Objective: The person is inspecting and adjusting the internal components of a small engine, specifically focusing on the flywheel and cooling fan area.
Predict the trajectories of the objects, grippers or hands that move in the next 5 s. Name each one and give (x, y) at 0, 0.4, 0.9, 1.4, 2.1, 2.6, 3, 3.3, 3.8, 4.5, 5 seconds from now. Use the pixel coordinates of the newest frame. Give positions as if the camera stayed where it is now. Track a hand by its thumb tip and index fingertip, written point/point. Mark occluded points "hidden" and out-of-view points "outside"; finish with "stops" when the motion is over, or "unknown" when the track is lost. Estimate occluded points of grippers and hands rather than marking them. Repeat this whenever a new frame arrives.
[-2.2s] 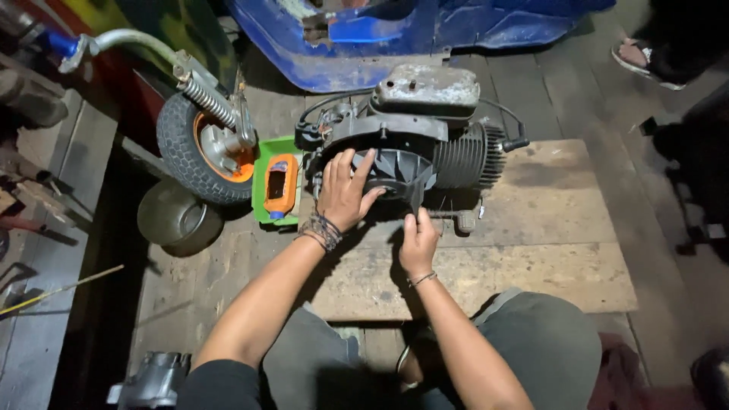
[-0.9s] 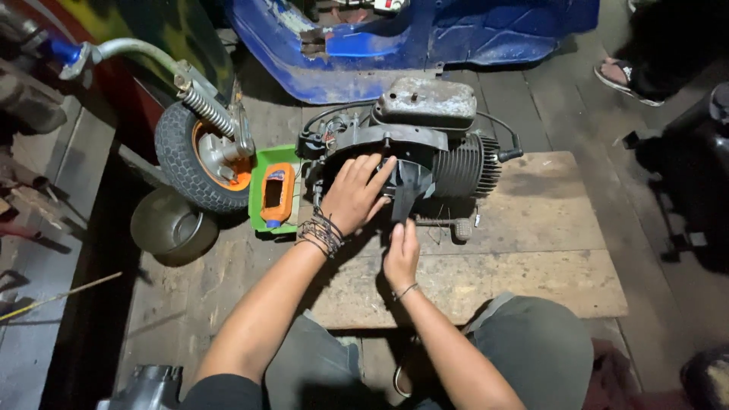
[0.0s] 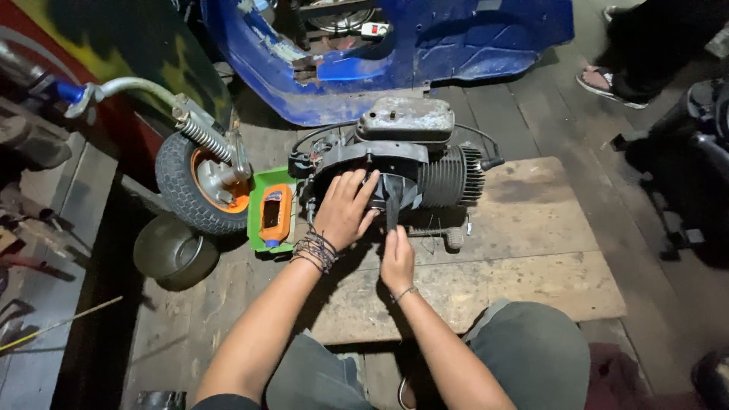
flat black scraper tool: (393, 211) (395, 195) (399, 192) (385, 231) (396, 203) (395, 210) (404, 203) (394, 202) (392, 203) (394, 216) (397, 230)
right hand: (392, 233)/(382, 233) (394, 218)/(378, 225) (394, 220)/(378, 220) (380, 252)/(371, 257) (386, 221)/(376, 230) (391, 226)/(381, 238) (398, 220)/(388, 234) (390, 220)/(382, 232) (396, 214)/(381, 231) (390, 233)/(378, 248) (388, 242)/(381, 246)

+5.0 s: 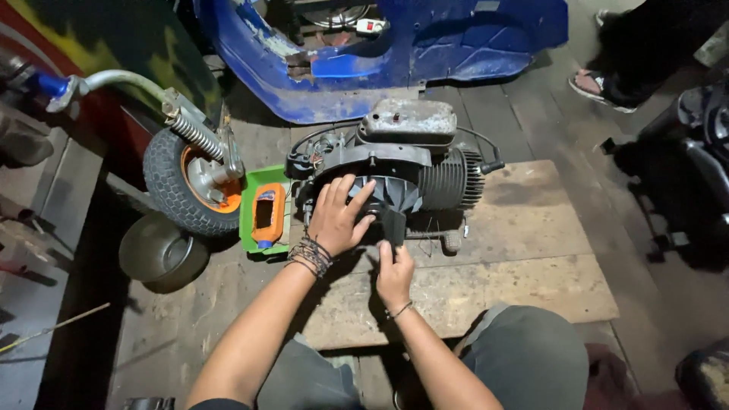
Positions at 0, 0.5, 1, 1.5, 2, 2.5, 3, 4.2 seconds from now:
flat black scraper tool: (394, 230) (400, 229) (393, 220) (389, 216) (392, 216) (386, 230) (404, 206) (409, 211)
right hand: (386, 242)/(377, 246) (399, 249)/(395, 243) (385, 237)/(380, 249) (380, 230)/(373, 235) (387, 230)/(376, 239) (384, 247)/(371, 260) (413, 221)/(387, 234) (418, 221)/(400, 239)

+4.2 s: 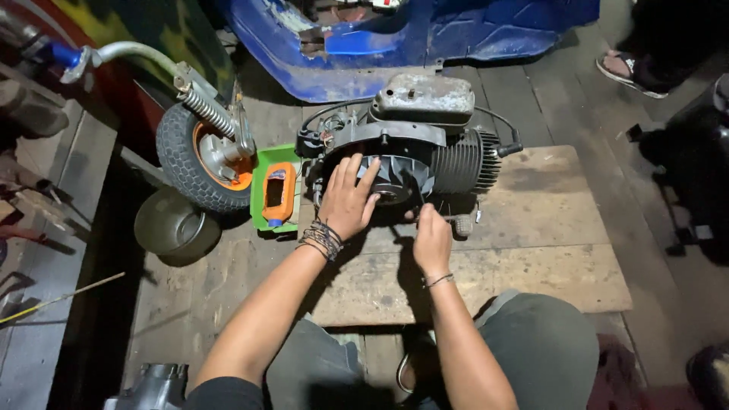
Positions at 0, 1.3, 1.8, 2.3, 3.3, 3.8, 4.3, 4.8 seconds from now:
flat black scraper tool: (420, 197) (419, 197) (420, 214) (418, 200) (430, 191) (414, 184) stops
right hand: (430, 207)/(411, 225) (418, 211)/(415, 206) (418, 228)/(415, 224) (420, 220)/(416, 213) (430, 209)/(430, 205) (417, 205)/(421, 197) (413, 204)/(416, 198) (414, 207)/(415, 200)

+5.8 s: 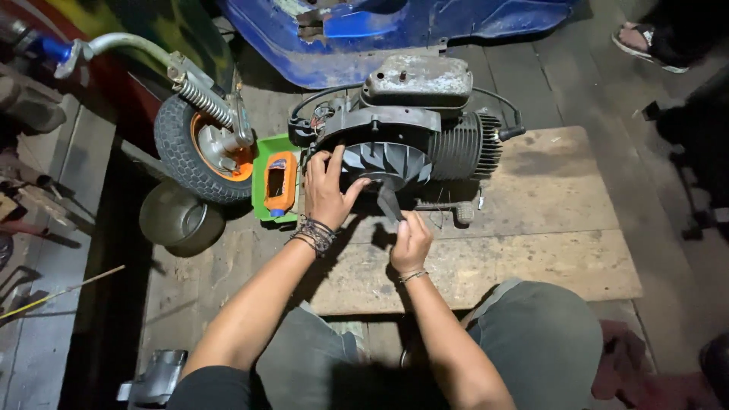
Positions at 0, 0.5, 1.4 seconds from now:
flat black scraper tool: (391, 206) (386, 183) (399, 201)
left hand: (368, 180)/(341, 146) (372, 179)/(358, 141) (376, 180)/(377, 142)
right hand: (405, 222)/(392, 218) (386, 204)/(381, 203) (395, 218)/(378, 227)

